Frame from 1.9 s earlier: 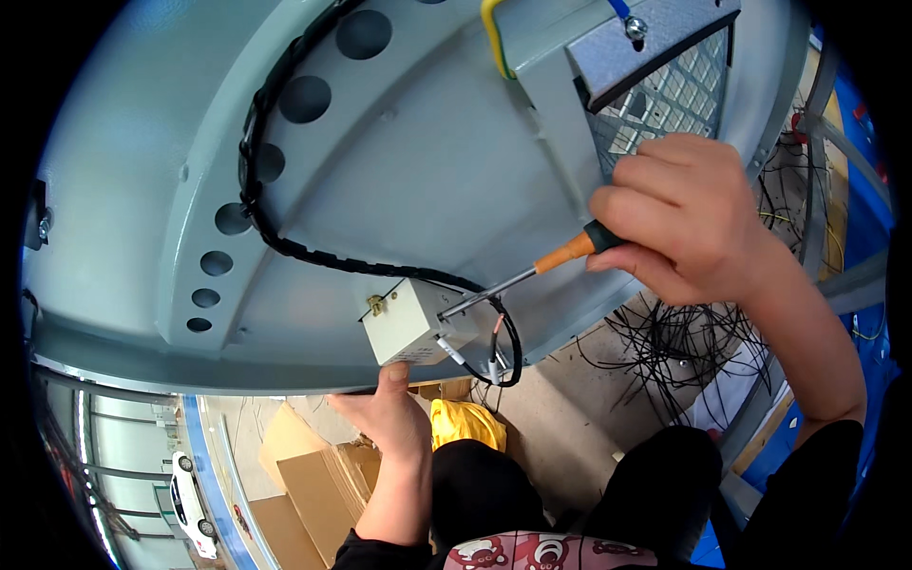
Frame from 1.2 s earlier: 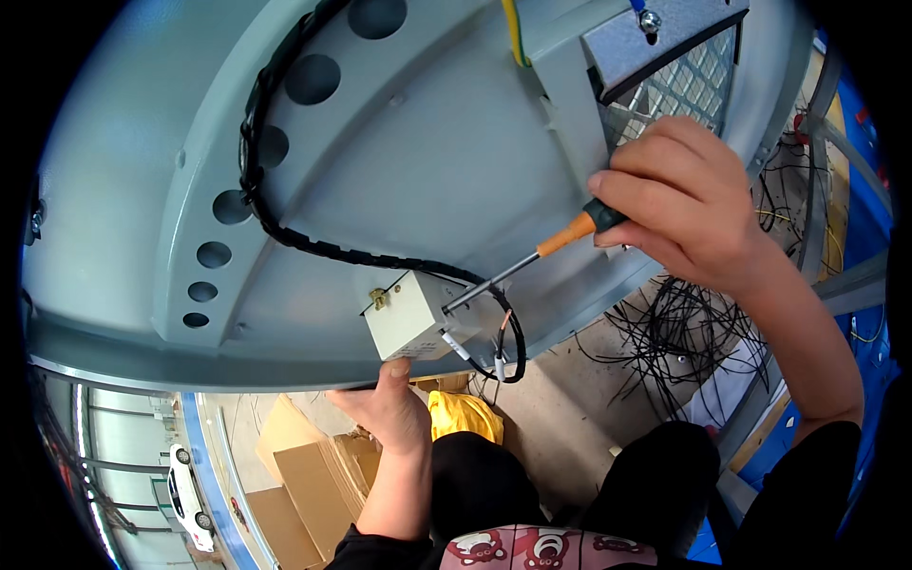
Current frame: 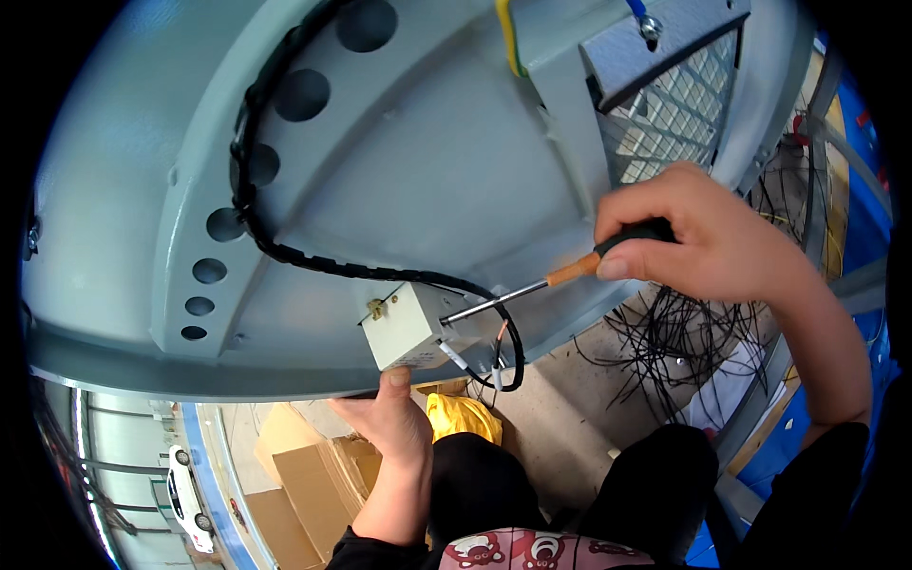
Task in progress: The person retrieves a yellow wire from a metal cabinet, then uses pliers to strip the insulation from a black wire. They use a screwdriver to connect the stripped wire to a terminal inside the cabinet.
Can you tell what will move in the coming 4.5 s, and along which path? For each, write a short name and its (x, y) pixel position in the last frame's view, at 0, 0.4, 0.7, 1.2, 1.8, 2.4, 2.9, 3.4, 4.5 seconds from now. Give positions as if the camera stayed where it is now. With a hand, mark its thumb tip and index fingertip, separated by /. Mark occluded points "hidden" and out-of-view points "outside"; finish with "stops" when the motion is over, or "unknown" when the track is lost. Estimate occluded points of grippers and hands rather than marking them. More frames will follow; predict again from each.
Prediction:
green and orange screwdriver: (574, 269) (571, 252) (571, 249) (618, 228) (468, 315) (565, 259) (503, 319) (474, 306) (457, 264)
black wire with white marker sleeve: (497, 376) (497, 376) (497, 376) (497, 376) (467, 356) (512, 338) (480, 368) (466, 357) (456, 343)
left hand: (396, 357)/(348, 337) (391, 362)/(353, 334) (398, 359)/(353, 338) (396, 351)/(347, 321) (400, 346)/(349, 325) (393, 348)/(335, 326) (419, 395)/(389, 373) (454, 375)/(436, 339) (457, 377)/(444, 352)
right hand: (606, 274)/(622, 251) (603, 260)/(624, 209) (603, 264)/(627, 217) (645, 241)/(662, 213) (464, 375)/(483, 362) (495, 341)/(516, 325) (489, 377)/(499, 373) (484, 370)/(489, 368) (469, 343)/(494, 353)

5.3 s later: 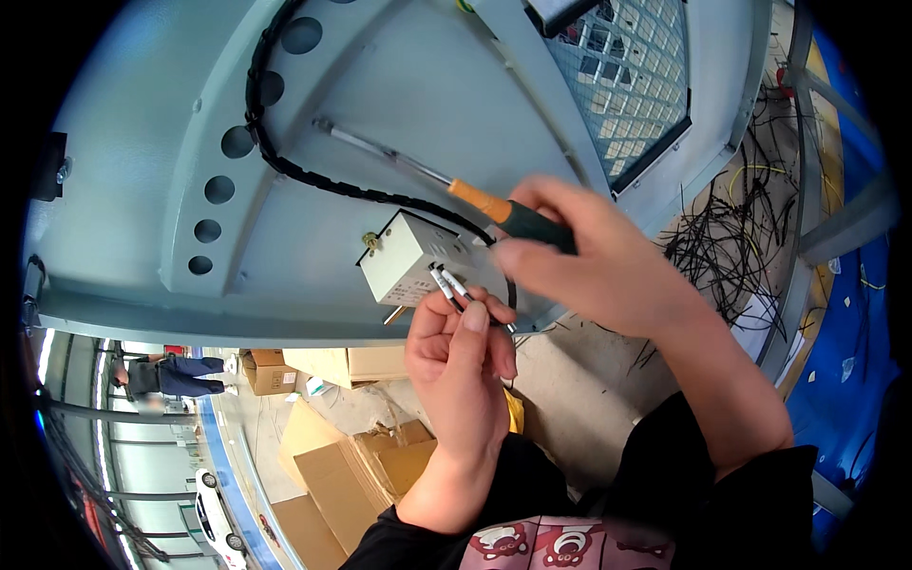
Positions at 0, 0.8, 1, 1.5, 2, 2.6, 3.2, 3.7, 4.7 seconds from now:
green and orange screwdriver: (477, 198) (567, 178) (557, 178) (549, 165) (546, 155) (542, 159) (535, 158) (531, 158) (529, 150)
black wire with white marker sleeve: (457, 286) (445, 287) (446, 285) (443, 284) (441, 280) (438, 283) (437, 281) (435, 279) (437, 272)
left hand: (471, 307)/(477, 298) (454, 311)/(465, 297) (454, 310)/(466, 296) (449, 306)/(458, 289) (447, 304)/(457, 285) (446, 307)/(452, 289) (443, 302)/(451, 284) (443, 303)/(448, 282) (444, 295)/(448, 274)
right hand: (505, 259)/(516, 248) (659, 156)/(637, 128) (651, 151)/(632, 124) (644, 102)/(621, 85) (639, 118)/(615, 104) (647, 120)/(617, 114) (612, 104)/(583, 85) (586, 89)/(585, 78) (602, 87)/(599, 67)

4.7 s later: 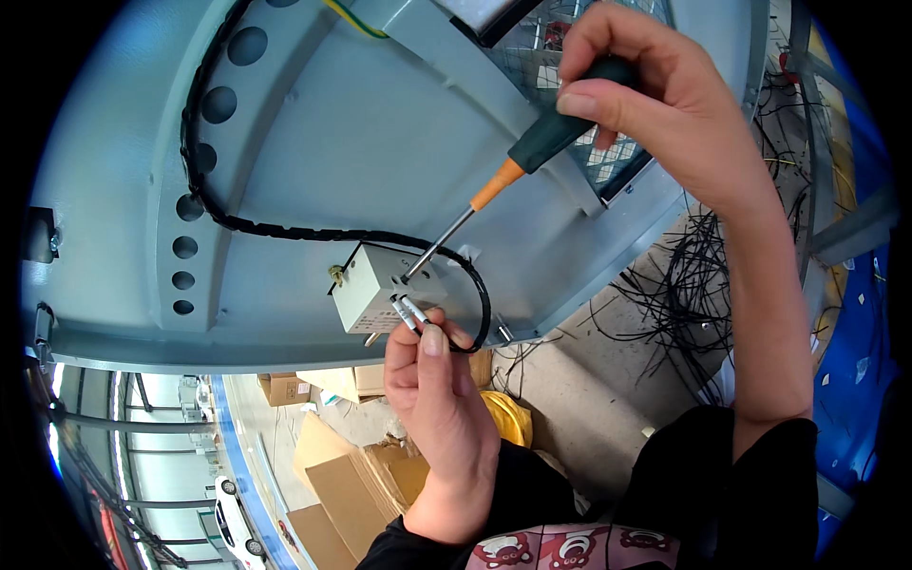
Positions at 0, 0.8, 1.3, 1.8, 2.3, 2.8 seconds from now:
green and orange screwdriver: (497, 182) (509, 168) (588, 147) (609, 147) (588, 148) (511, 171)
black wire with white marker sleeve: (416, 311) (428, 297) (491, 284) (508, 290) (489, 285) (430, 303)
left hand: (423, 335)/(428, 311) (444, 323)/(443, 304) (503, 312)/(504, 292) (512, 315)/(522, 301) (495, 301)/(501, 293) (442, 324)/(445, 307)
right hand: (576, 102)/(574, 75) (570, 81)/(570, 82) (621, 59)/(623, 49) (634, 60)/(633, 53) (602, 48)/(616, 65) (604, 74)/(592, 37)

